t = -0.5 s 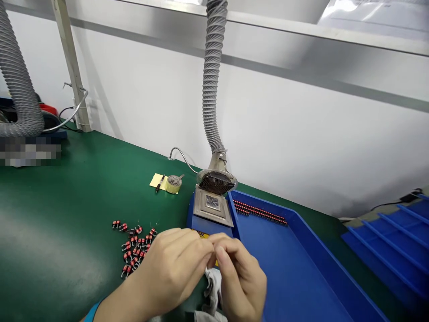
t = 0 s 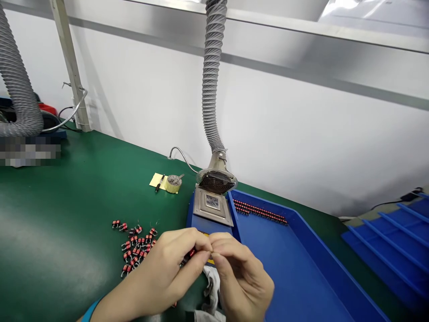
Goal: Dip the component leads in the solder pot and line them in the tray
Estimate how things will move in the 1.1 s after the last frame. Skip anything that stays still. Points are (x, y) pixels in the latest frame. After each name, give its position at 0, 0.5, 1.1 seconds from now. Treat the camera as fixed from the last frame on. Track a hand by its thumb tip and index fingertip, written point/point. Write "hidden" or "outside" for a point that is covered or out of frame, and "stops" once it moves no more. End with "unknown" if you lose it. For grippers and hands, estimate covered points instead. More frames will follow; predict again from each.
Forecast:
red and black coil component: (190, 254) (194, 228) (180, 236)
left hand: (205, 250)/(208, 266) (204, 239)/(205, 210) (177, 200)/(177, 209)
right hand: (216, 251)/(215, 257) (211, 233)/(208, 232) (184, 237)/(186, 235)

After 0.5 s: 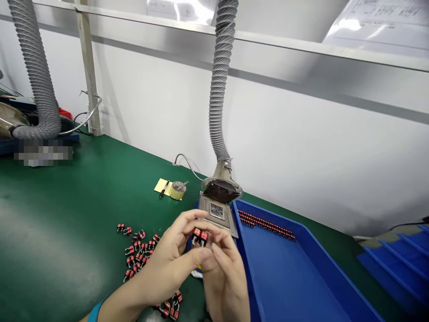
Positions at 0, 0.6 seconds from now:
red and black coil component: (200, 236) (186, 243)
left hand: (210, 247)/(211, 219) (184, 207)/(184, 216)
right hand: (217, 242)/(214, 241) (190, 244)/(192, 242)

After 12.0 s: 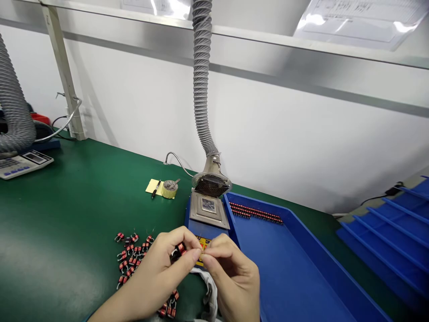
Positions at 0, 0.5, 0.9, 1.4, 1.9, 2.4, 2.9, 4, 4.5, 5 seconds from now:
red and black coil component: (180, 249) (178, 246) (180, 251) (181, 259) hidden hidden hidden hidden (182, 262) (191, 240)
left hand: (200, 245)/(199, 262) (199, 243)/(197, 258) (201, 248)/(198, 267) (194, 251)/(199, 267) (193, 252)/(200, 268) (195, 255)/(200, 268) (196, 256)/(204, 269) (198, 254)/(205, 268) (199, 254)/(201, 272) (199, 249)/(200, 218)
right hand: (202, 250)/(203, 259) (202, 251)/(200, 259) (208, 260)/(200, 251) (215, 259)/(207, 258) (219, 250)/(214, 275) (214, 248)/(211, 277) (213, 249)/(210, 282) (213, 248)/(208, 276) (212, 253)/(208, 262) (202, 240)/(197, 233)

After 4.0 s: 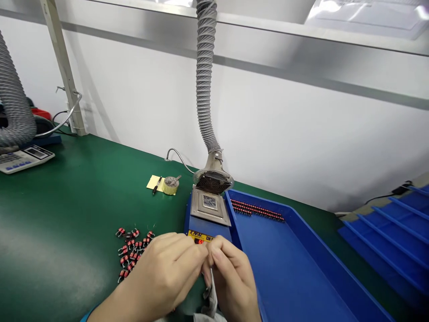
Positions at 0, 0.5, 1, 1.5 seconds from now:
red and black coil component: hidden (183, 259) (192, 237) (178, 241)
left hand: (199, 252)/(206, 266) (201, 252)/(202, 269) (201, 247)/(202, 215) (185, 216)/(187, 223)
right hand: (215, 246)/(209, 274) (214, 251)/(210, 259) (204, 237)/(199, 230) (183, 243)/(184, 234)

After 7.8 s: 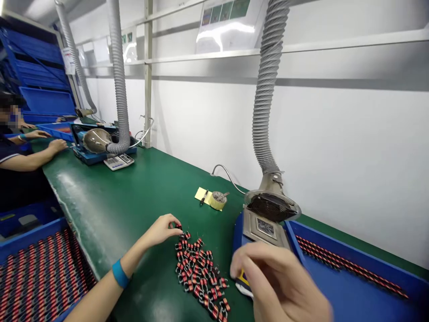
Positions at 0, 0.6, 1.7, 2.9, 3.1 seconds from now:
red and black coil component: (177, 226) (257, 245) (263, 264) (261, 257) (249, 249)
left hand: (184, 230)/(182, 228) (267, 238)/(267, 239) (276, 282)/(269, 238) (273, 269)/(274, 244) (271, 256)/(272, 255)

